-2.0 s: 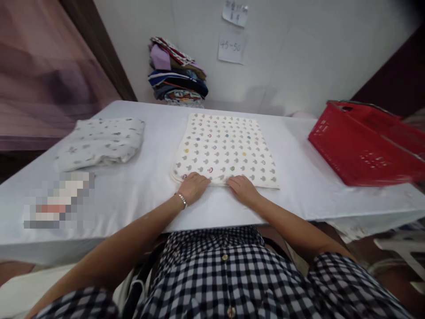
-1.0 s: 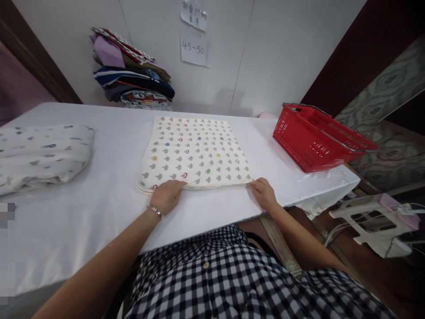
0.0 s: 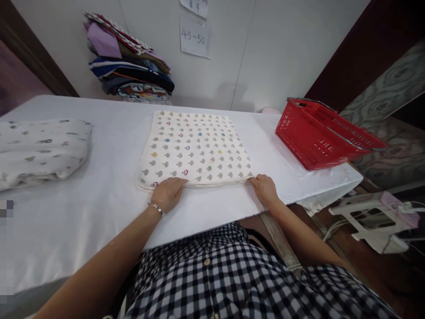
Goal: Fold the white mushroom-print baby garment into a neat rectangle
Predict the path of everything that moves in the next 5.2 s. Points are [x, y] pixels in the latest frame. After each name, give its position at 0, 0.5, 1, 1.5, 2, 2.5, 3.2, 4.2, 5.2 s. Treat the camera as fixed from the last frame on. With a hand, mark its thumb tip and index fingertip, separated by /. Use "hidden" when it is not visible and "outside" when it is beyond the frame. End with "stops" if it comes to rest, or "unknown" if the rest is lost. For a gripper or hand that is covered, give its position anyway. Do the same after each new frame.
right hand: [252, 182]/[250, 182] [258, 187]/[254, 186] [257, 186]/[254, 185] [256, 186]/[255, 181] [257, 185]/[255, 179] [258, 183]/[256, 181] [257, 184]/[256, 185] [254, 183]/[252, 185] [260, 189]/[257, 185]

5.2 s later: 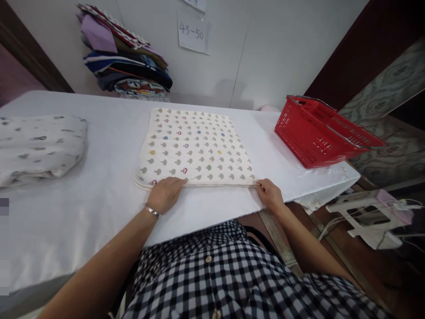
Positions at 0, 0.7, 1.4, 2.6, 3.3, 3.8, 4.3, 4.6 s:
left hand: [181, 186]/[187, 183] [182, 186]/[187, 182] [198, 184]/[207, 180] [229, 183]/[228, 185] [230, 181]/[228, 182] [229, 179]/[226, 182] [230, 185]/[227, 185] [230, 185]/[231, 183]
right hand: [259, 187]/[256, 183] [254, 183]/[250, 180] [248, 183]/[245, 182] [240, 180]/[237, 179] [240, 186]/[235, 179] [247, 185]/[243, 183] [251, 188]/[247, 188] [250, 186]/[247, 186]

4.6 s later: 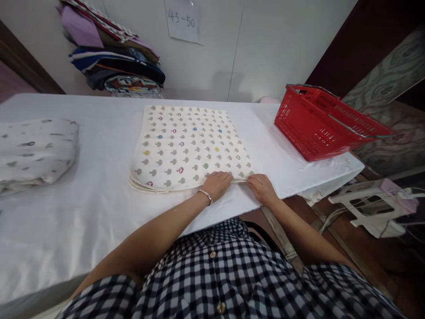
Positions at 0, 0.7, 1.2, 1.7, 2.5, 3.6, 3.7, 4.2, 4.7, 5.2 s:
white mushroom-print baby garment: [188, 144] [188, 143] [188, 144] [188, 145] [188, 144] [190, 144] [190, 144] [191, 142] [193, 146] [198, 146]
right hand: [249, 184]/[246, 183] [246, 181]/[242, 179] [245, 177]/[242, 178] [243, 181]/[240, 180] [246, 183]/[243, 182] [243, 185]/[239, 181] [243, 185]/[238, 182] [244, 174]/[238, 171] [244, 185]/[239, 184] [235, 189]/[232, 184]

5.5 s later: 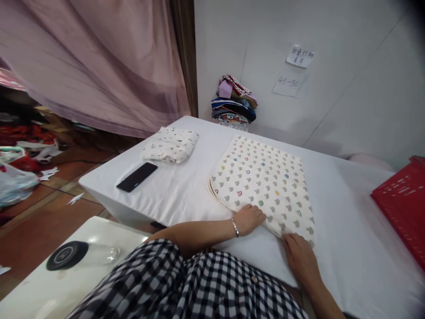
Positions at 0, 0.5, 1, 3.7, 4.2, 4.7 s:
white mushroom-print baby garment: [264, 181] [260, 177] [257, 174] [246, 183] [246, 184] [252, 178]
left hand: [261, 220]/[263, 219] [210, 189]/[215, 192] [223, 202]/[237, 199] unknown
right hand: [285, 242]/[282, 236] [281, 238]/[276, 234] [281, 238]/[272, 232] [277, 153]/[284, 151] [286, 156]/[294, 155] [285, 182]/[289, 176]

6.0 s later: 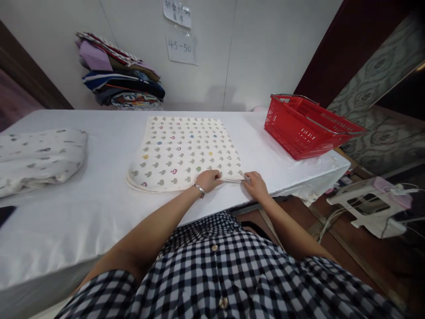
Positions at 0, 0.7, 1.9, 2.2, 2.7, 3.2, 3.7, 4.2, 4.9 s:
white mushroom-print baby garment: [186, 150] [186, 149] [186, 149] [186, 149] [189, 150] [191, 152] stops
left hand: [222, 182]/[219, 181] [220, 185]/[218, 185] [218, 184]/[216, 188] [218, 185]/[216, 188] [210, 188]/[208, 190] [172, 190]/[171, 193] [122, 184]/[122, 183] [132, 182]/[130, 186] [125, 189]/[126, 191]
right hand: [244, 181]/[243, 175] [248, 182]/[245, 181] [234, 184]/[230, 184] [233, 184]/[228, 182] [229, 186]/[225, 185] [224, 188]/[222, 188] [202, 191]/[198, 191] [166, 195]/[164, 197] [138, 187]/[137, 191]

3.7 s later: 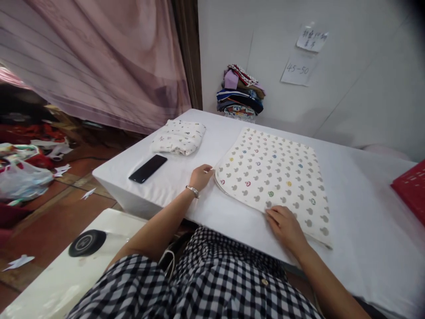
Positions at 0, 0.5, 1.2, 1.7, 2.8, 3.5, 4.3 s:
white mushroom-print baby garment: [274, 173] [275, 174] [272, 174] [272, 173] [270, 172] [271, 170] [267, 169]
left hand: [213, 171]/[212, 170] [218, 173]/[215, 174] [213, 175]/[213, 177] [212, 176]/[212, 177] [214, 175]/[212, 177] [214, 173]/[213, 170] [230, 176]/[229, 167]
right hand: [268, 216]/[264, 213] [236, 198]/[234, 199] [221, 179]/[219, 182] [218, 183]/[215, 182] [229, 198]/[226, 201] [279, 210]/[272, 209] [303, 222]/[304, 209]

